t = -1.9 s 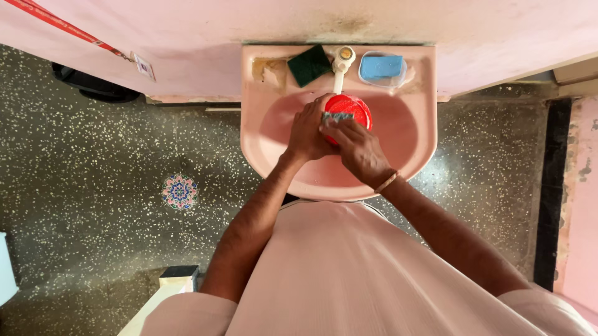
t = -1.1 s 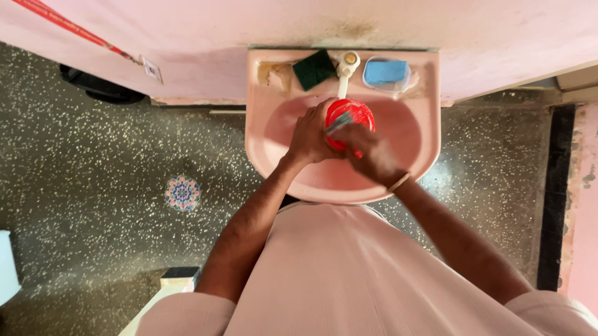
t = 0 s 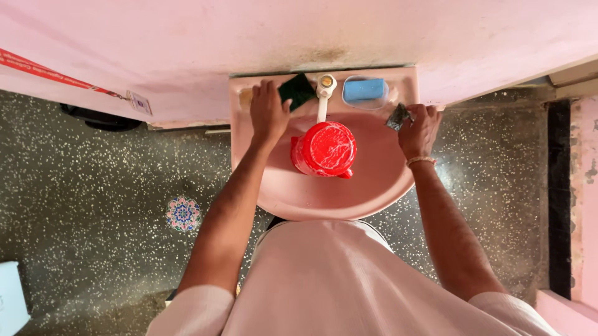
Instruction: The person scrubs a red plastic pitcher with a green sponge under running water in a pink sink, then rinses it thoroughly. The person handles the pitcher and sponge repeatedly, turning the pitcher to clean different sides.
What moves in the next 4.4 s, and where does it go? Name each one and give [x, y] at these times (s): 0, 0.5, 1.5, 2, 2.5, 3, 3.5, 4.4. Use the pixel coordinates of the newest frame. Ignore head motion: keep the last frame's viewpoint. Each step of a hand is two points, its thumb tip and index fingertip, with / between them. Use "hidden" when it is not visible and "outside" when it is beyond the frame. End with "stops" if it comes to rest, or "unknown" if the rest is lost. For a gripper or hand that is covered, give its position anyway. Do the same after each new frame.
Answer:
red plastic pitcher: [327, 148] [327, 148] [327, 141] [330, 141] [331, 140] [330, 147] [329, 147] [335, 139]
dark green scouring sponge: [296, 91] [293, 96] [317, 164] [314, 159] [314, 159] [320, 149] [324, 146] [327, 173]
left hand: [290, 102]/[277, 86] [285, 95]/[278, 90] [337, 172]/[313, 120] [339, 177]/[312, 121] [336, 172]/[313, 121] stops
right hand: [409, 121]/[410, 111] [333, 106]/[343, 79] [327, 155]/[313, 138] [323, 160]/[309, 139] [326, 150]/[314, 135] [328, 147]/[317, 132] [328, 149]/[320, 136] [330, 169]/[320, 162]

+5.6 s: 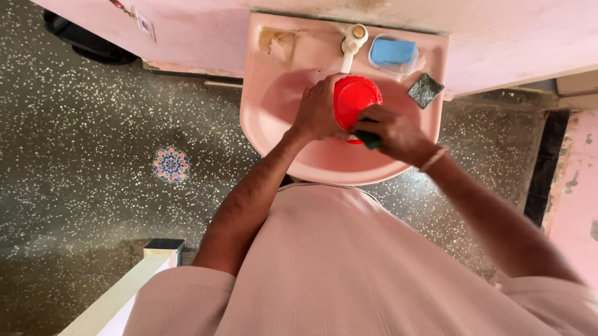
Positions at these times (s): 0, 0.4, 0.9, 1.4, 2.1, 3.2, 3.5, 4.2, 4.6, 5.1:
worn gray-green scrub pad: [425, 91] [425, 91] [425, 91] [425, 91] [425, 91] [425, 91] [425, 91] [430, 79] [388, 47] [388, 58]
dark green scouring sponge: [367, 137] [376, 134] [363, 93] [348, 119] [345, 103] [320, 36] [315, 55] stops
left hand: [356, 134]/[346, 75] [360, 139]/[347, 79] [361, 135]/[349, 78] [353, 135]/[347, 79] [359, 134]/[345, 74] [364, 134]/[337, 67] [362, 131]/[339, 71] stops
right hand: [365, 136]/[354, 126] [370, 136]/[363, 125] [361, 97]/[356, 85] [346, 119]/[342, 108] [349, 94]/[345, 85] [330, 40]/[320, 29] [329, 37]/[326, 16] [421, 84]/[425, 83] [380, 63]/[383, 54] [388, 66]/[384, 56]

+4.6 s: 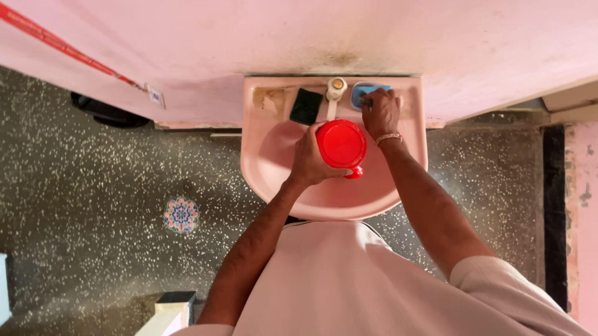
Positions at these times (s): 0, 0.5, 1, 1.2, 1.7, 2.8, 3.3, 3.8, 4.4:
worn gray-green scrub pad: [367, 98] [365, 114] [334, 162] [359, 157] [322, 138] [349, 166] [325, 133] [320, 134] [337, 125]
right hand: [366, 106]/[367, 98] [370, 113]/[365, 105] [352, 171]/[334, 163] [372, 159]/[354, 153] [336, 155]/[323, 147] [354, 172]/[341, 161] [335, 147]/[324, 134] [331, 145]/[321, 136] [353, 140]/[338, 127]

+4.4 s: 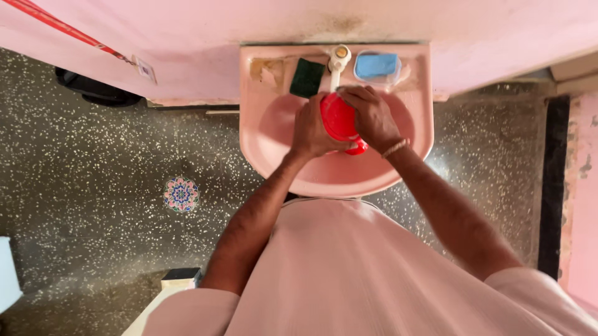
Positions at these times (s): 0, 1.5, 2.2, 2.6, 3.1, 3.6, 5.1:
worn gray-green scrub pad: [344, 91] [327, 123] [337, 131] [338, 106] [332, 127] [338, 126] [367, 123]
left hand: [357, 143]/[330, 94] [344, 147]/[329, 96] [351, 151]/[326, 90] [350, 149]/[328, 97] [349, 147]/[326, 94] [349, 151]/[326, 95] [351, 153]/[327, 96]
right hand: [359, 110]/[343, 97] [333, 146]/[317, 131] [341, 148]/[331, 132] [342, 136]/[330, 115] [341, 136]/[330, 119] [350, 137]/[333, 125] [375, 136]/[364, 117]

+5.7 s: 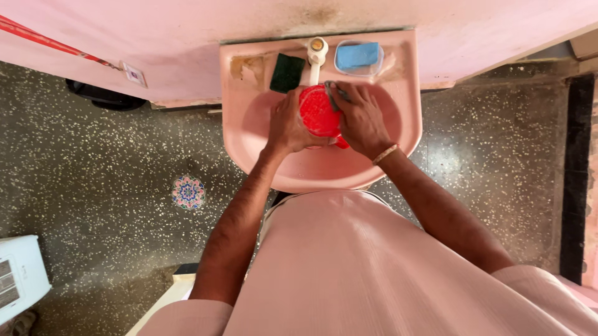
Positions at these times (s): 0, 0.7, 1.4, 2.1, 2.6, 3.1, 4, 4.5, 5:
red plastic pitcher: [321, 111] [317, 115] [311, 115] [320, 112] [323, 111] [315, 113] [294, 118] stops
worn gray-green scrub pad: [335, 94] [323, 92] [310, 90] [331, 132] [313, 104] [332, 125] [314, 124] [334, 132] [313, 121]
left hand: [335, 141]/[310, 89] [332, 143]/[309, 87] [330, 140]/[301, 91] [333, 142]/[301, 93] [332, 143]/[304, 92] [321, 148]/[312, 81] [301, 144]/[262, 87] [298, 151]/[267, 97] [304, 146]/[267, 100]
right hand: [344, 113]/[334, 85] [323, 115]/[318, 99] [309, 112]/[306, 107] [332, 152]/[330, 150] [312, 125]/[311, 123] [329, 128]/[331, 112] [317, 126]/[313, 121] [332, 135]/[334, 119] [316, 122]/[317, 109]

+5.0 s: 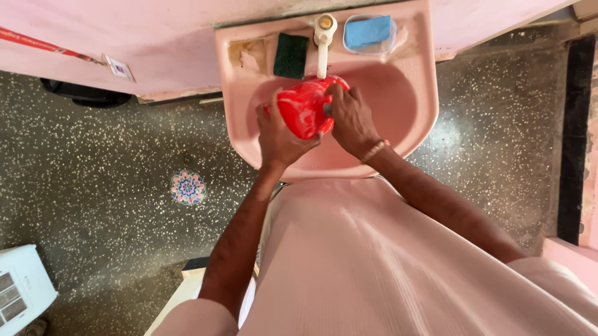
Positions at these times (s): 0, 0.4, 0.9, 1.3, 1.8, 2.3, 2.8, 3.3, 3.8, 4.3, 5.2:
red plastic pitcher: [309, 107] [303, 112] [303, 112] [305, 113] [309, 109] [308, 117] [314, 113] [314, 110] [323, 117] [338, 108] [335, 118]
worn gray-green scrub pad: [328, 108] [356, 113] [359, 114] [360, 115] [357, 117] [354, 118] [348, 118] [338, 112] [375, 114] [394, 116] [369, 140]
left hand: [319, 135]/[278, 89] [299, 144]/[261, 94] [298, 145]/[262, 95] [298, 146]/[262, 96] [308, 144]/[269, 100] [306, 147]/[265, 103] [317, 140]/[270, 115] [315, 130]/[275, 118] [315, 150]/[278, 105] [326, 165]/[291, 104] [317, 96]/[323, 83]
right hand: [330, 109]/[331, 94] [351, 118]/[346, 107] [354, 119]/[340, 101] [354, 117]/[342, 89] [329, 130]/[321, 85] [349, 121]/[345, 109] [355, 110]/[370, 97] [329, 111]/[344, 93] [378, 97]/[374, 99] [381, 109]/[387, 103] [363, 146]/[363, 136]

